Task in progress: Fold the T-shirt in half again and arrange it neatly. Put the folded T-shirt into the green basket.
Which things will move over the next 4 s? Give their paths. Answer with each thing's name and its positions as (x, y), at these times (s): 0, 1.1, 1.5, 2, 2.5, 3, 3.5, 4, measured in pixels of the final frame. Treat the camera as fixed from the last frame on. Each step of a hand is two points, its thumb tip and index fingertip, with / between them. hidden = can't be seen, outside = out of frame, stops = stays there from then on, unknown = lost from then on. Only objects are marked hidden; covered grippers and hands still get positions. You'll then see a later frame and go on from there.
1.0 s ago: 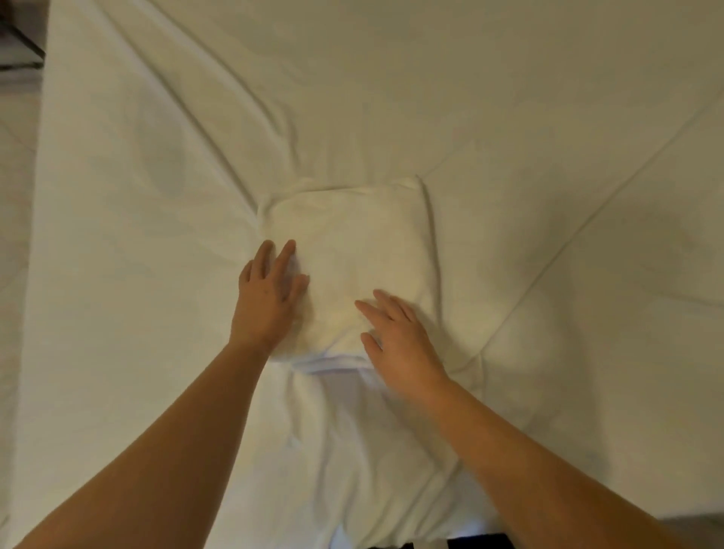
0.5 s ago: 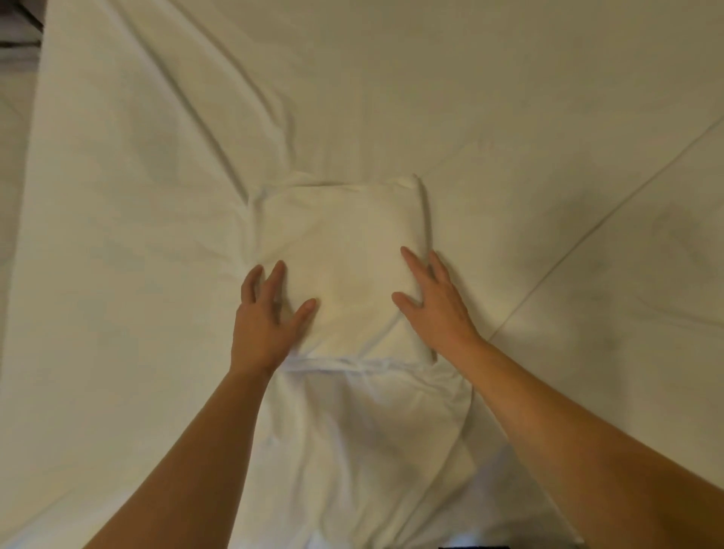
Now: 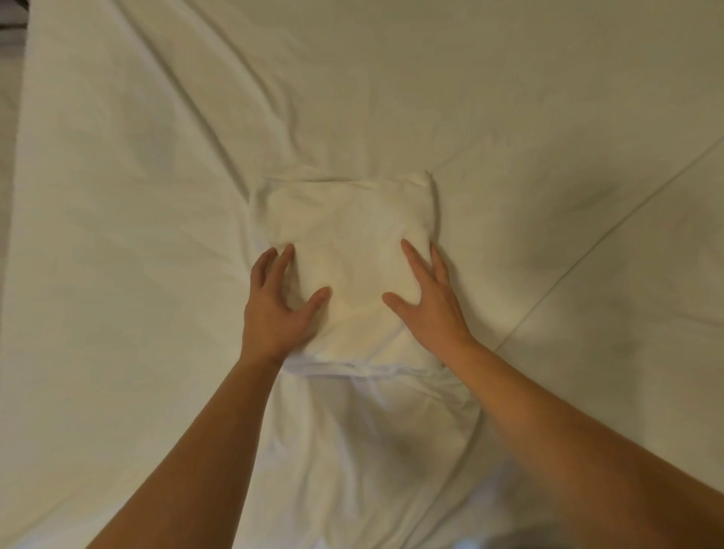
folded white T-shirt: (353, 275) (347, 302) (339, 423) outside outside outside outside outside
left hand: (327, 288)/(287, 247) (314, 314)/(294, 271) (278, 441)/(255, 380) outside outside outside outside outside
right hand: (387, 296)/(408, 241) (401, 312)/(398, 259) (394, 419)/(382, 350) outside/(249, 539) outside outside outside outside

